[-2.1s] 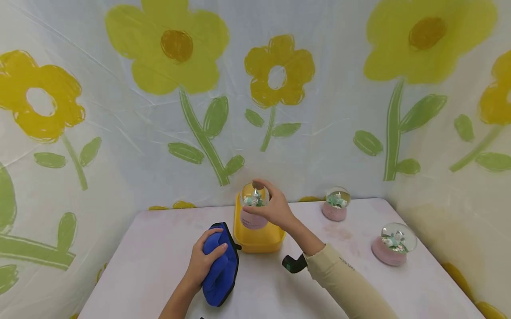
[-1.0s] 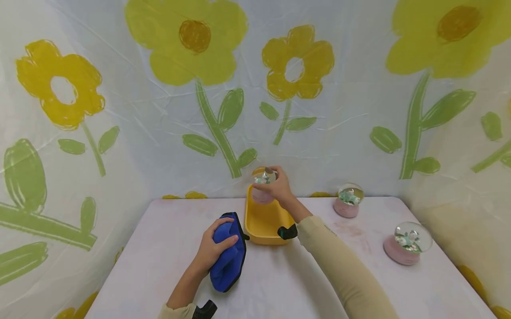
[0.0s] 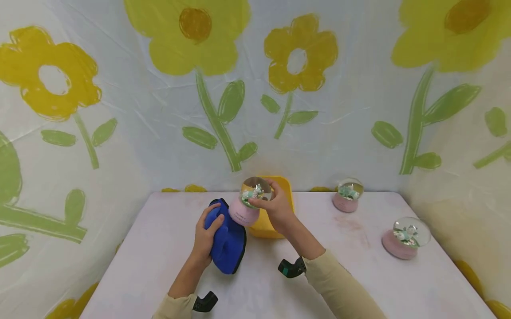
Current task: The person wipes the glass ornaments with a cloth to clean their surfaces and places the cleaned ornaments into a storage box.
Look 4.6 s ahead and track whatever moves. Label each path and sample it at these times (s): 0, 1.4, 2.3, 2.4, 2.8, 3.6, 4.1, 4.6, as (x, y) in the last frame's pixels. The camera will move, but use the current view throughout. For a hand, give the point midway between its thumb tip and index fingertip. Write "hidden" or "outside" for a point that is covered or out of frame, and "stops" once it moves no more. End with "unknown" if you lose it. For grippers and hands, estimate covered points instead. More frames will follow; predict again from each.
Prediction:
blue cloth with black trim: (227, 239) (231, 246) (233, 254) (232, 249) (238, 253) (234, 255) (235, 254) (231, 250)
glass snow globe with pink base: (252, 200) (250, 227) (252, 236) (253, 232) (253, 236) (255, 236) (249, 238) (254, 237)
left hand: (230, 210) (246, 225) (248, 229) (248, 231) (249, 226) (250, 234) (246, 226) (250, 237)
right hand: (262, 192) (260, 229) (262, 232) (263, 228) (264, 245) (266, 228) (262, 245) (262, 232)

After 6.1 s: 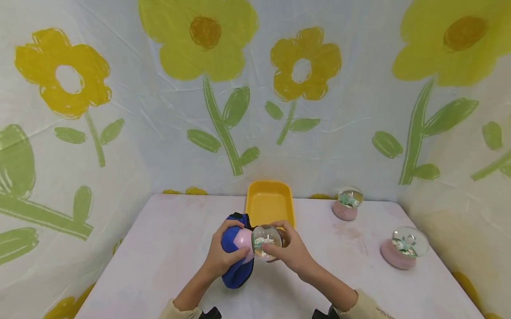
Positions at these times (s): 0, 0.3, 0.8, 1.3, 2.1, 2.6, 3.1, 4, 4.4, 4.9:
blue cloth with black trim: (235, 253) (235, 249) (239, 254) (232, 256) (231, 261) (229, 264) (230, 264) (230, 264) (232, 264) (235, 269)
glass snow globe with pink base: (258, 242) (254, 247) (260, 240) (271, 213) (263, 195) stops
left hand: (254, 237) (252, 231) (251, 229) (244, 229) (246, 233) (247, 237) (249, 240) (249, 241) stops
right hand: (272, 236) (264, 255) (271, 234) (279, 205) (270, 186) (267, 182) (269, 183) (267, 186) (275, 182) (339, 200)

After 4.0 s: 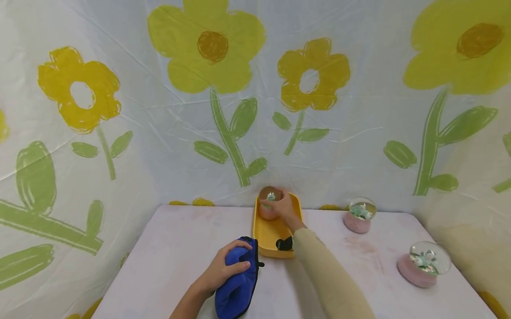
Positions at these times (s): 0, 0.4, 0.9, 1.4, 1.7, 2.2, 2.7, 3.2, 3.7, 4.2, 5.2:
blue cloth with black trim: (237, 279) (240, 279) (243, 284) (240, 286) (239, 287) (237, 285) (240, 285) (242, 284) (247, 276) (256, 269) (259, 275)
glass snow globe with pink base: (423, 264) (423, 264) (423, 264) (423, 264) (423, 264) (424, 264) (423, 261) (414, 250) (363, 235) (308, 251) (278, 256)
left hand: (257, 255) (259, 255) (261, 256) (261, 257) (260, 258) (258, 258) (259, 257) (261, 256) (263, 248) (269, 238) (266, 231)
right hand: (276, 196) (283, 192) (351, 212) (458, 251) (453, 274) (433, 271) (426, 265) (411, 254) (360, 236) (311, 258) (297, 254)

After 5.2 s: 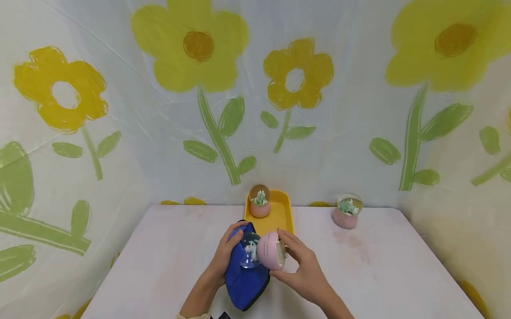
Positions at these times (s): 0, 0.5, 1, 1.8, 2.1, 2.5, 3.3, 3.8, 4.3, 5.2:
blue cloth with black trim: (245, 270) (247, 264) (241, 269) (231, 279) (229, 274) (235, 275) (232, 282) stops
glass snow globe with pink base: (262, 251) (265, 244) (264, 254) (255, 264) (254, 261) (253, 261) (254, 268) (253, 266) (252, 264) (254, 270)
left hand: (253, 227) (253, 231) (258, 239) (256, 257) (254, 252) (248, 248) (250, 255) (249, 253) (249, 258) (254, 259)
right hand: (281, 249) (286, 244) (274, 267) (266, 278) (269, 266) (271, 256) (270, 263) (267, 273) (268, 267) (268, 279)

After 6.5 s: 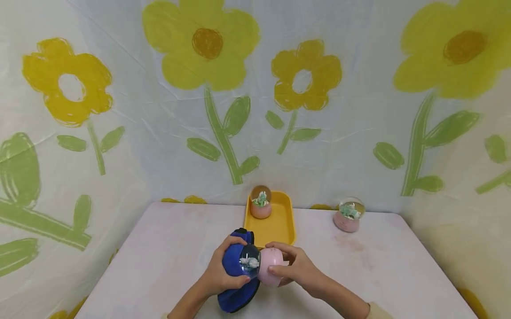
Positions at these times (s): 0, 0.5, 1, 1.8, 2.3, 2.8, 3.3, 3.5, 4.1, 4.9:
blue cloth with black trim: (236, 273) (243, 281) (240, 272) (239, 273) (238, 272) (240, 280) (238, 280) (239, 282) (238, 275) (244, 282)
right hand: (275, 257) (275, 270) (277, 257) (274, 264) (273, 255) (270, 268) (275, 255) (276, 267) (273, 262) (279, 267)

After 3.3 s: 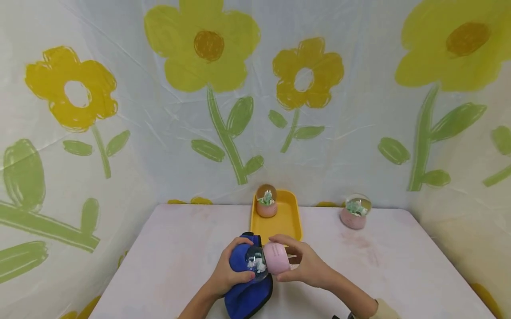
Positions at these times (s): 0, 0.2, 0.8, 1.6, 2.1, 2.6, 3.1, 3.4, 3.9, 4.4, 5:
blue cloth with black trim: (245, 279) (246, 281) (244, 274) (251, 281) (252, 276) (248, 272) (247, 270) (241, 267) (240, 268) (246, 272) (243, 277)
glass snow globe with pink base: (266, 261) (267, 262) (265, 256) (271, 262) (273, 261) (268, 264) (265, 263) (273, 256) (266, 256) (265, 250) (264, 261)
left hand: (263, 255) (262, 253) (261, 252) (268, 254) (266, 251) (263, 247) (267, 248) (258, 241) (256, 238) (254, 239) (257, 248)
right hand: (281, 254) (282, 266) (279, 261) (285, 266) (285, 264) (273, 263) (268, 264) (279, 256) (270, 255) (275, 247) (277, 265)

